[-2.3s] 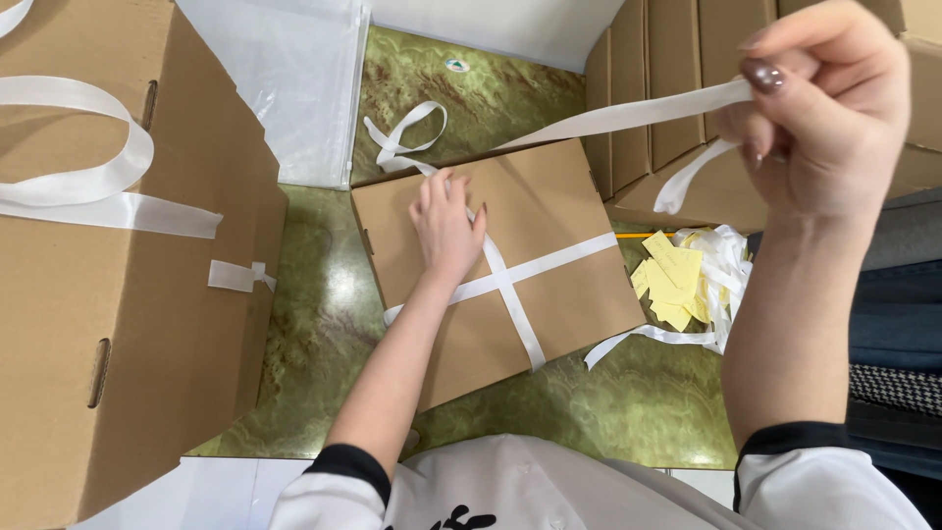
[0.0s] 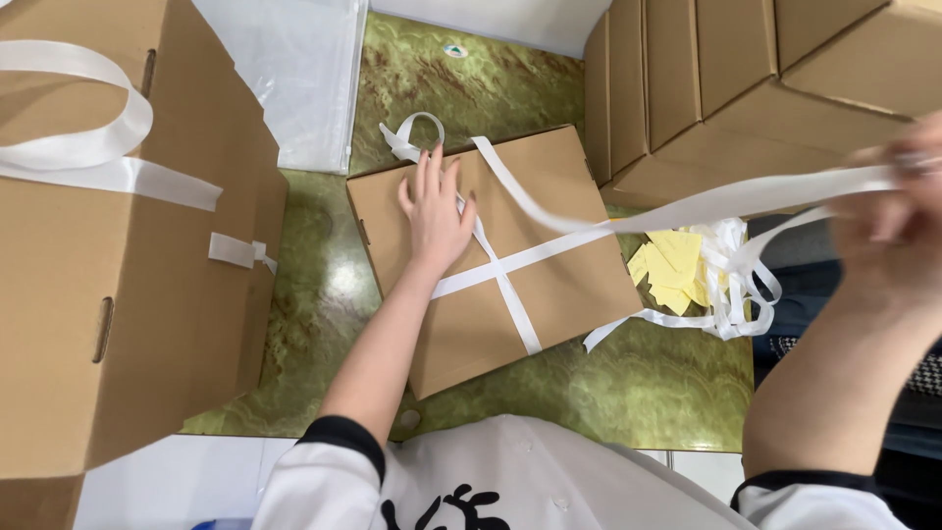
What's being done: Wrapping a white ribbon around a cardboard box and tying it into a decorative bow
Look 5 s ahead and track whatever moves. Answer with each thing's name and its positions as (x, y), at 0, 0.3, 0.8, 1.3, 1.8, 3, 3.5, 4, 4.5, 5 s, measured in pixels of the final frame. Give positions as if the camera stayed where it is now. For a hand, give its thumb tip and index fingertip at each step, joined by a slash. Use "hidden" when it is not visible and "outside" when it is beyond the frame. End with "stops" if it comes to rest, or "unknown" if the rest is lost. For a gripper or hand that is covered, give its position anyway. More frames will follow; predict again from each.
white satin ribbon: (497, 266) (500, 276) (528, 271) (531, 250) (557, 250) (530, 236) (513, 265) (520, 262) stops
left hand: (468, 196)/(457, 166) (447, 236)/(452, 218) (480, 252)/(490, 240) (571, 236)/(588, 265) (551, 152)/(558, 151) (488, 78)/(499, 75) (496, 177)/(468, 171) (510, 276)/(498, 255) (510, 273)/(503, 265) (520, 275)/(508, 274)
right hand: (855, 174)/(857, 151) (699, 196)/(684, 183) (718, 181)/(707, 167) (734, 236)/(724, 216) (652, 318)/(632, 264) (566, 255)/(563, 274) (583, 249)/(571, 259) (538, 187)/(532, 188) (525, 198)/(519, 197) (538, 199)/(530, 189)

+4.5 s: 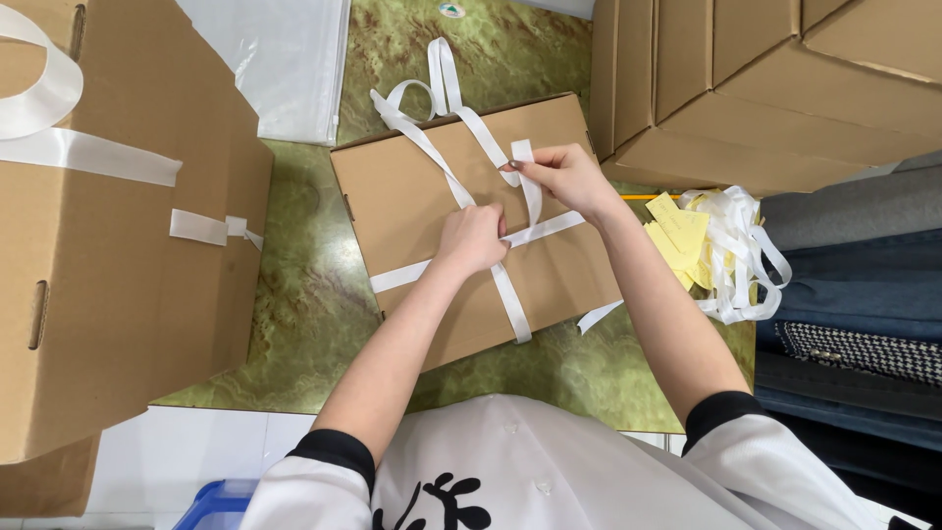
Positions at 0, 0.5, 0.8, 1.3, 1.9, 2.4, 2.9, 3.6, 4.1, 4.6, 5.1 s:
white satin ribbon: (517, 236) (516, 233) (515, 234) (517, 230) (521, 238) (503, 240) (507, 240) (518, 251) (526, 256) (540, 249) (533, 250)
left hand: (504, 247)/(497, 239) (513, 249)/(502, 248) (511, 249)/(501, 250) (507, 243)/(500, 246) (506, 242)/(499, 242) (525, 256)/(515, 262) (540, 270)/(543, 272) (595, 381)/(598, 385) (586, 354)/(570, 367) (591, 329)/(583, 350) (595, 336)/(590, 364)
right hand: (518, 168)/(513, 166) (533, 169)/(526, 158) (531, 168)/(523, 158) (519, 209)/(513, 209) (518, 232)/(509, 226) (518, 236)/(511, 228) (525, 231)/(512, 218) (560, 296)/(553, 301) (602, 370)/(601, 374) (652, 461)/(656, 460) (607, 316)/(595, 312)

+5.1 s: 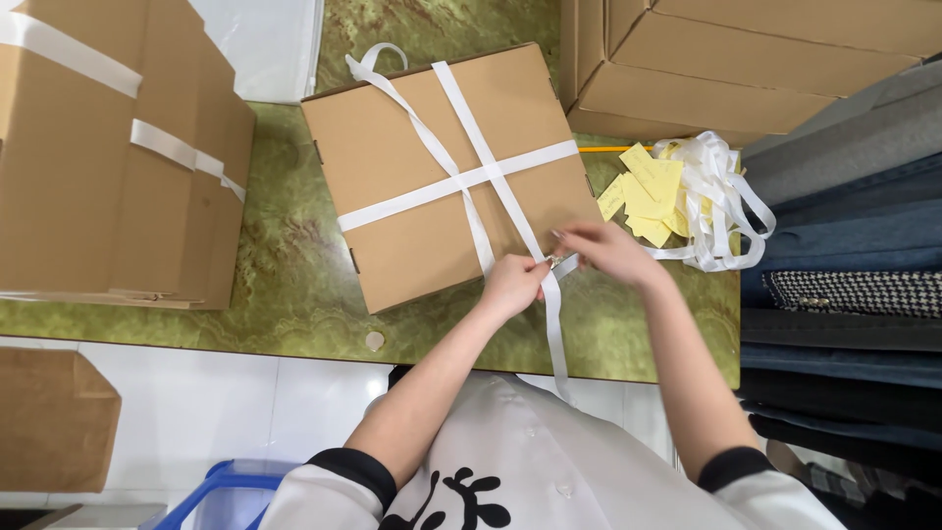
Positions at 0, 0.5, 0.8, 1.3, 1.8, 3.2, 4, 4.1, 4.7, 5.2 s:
white satin ribbon: (480, 174) (475, 174) (463, 172) (438, 184) (449, 181) (418, 158) (446, 169) (445, 165) (455, 166) (455, 165)
left hand: (550, 264)/(546, 292) (491, 231)/(490, 248) (395, 172)/(387, 163) (383, 165)/(362, 132) (384, 164)/(362, 133) (378, 164)/(361, 141) (438, 73)/(417, 56) (458, 57)/(459, 58) (434, 28)/(444, 39) (422, 30)/(435, 36)
right hand: (557, 239)/(549, 241) (529, 233)/(530, 238) (531, 191)/(540, 189) (446, 176)/(454, 155) (448, 158)/(449, 153) outside outside outside (518, 222)/(538, 218) (511, 227)/(520, 234)

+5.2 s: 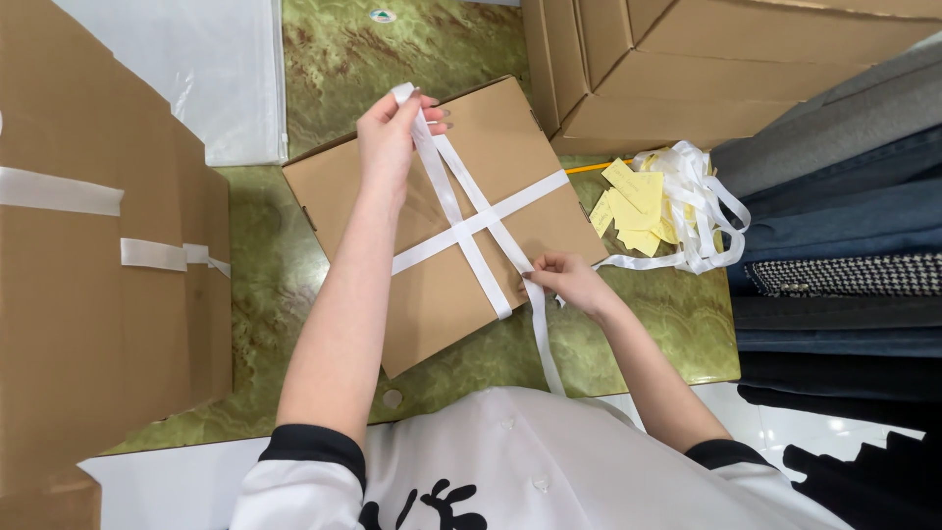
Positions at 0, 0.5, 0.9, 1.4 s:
left hand: (420, 99)/(433, 103) (412, 91)/(426, 96) (398, 94)/(411, 96) (396, 98)/(401, 104)
right hand: (525, 274)/(536, 281) (541, 300)/(538, 307) (588, 319)/(594, 345) (593, 327)/(593, 342)

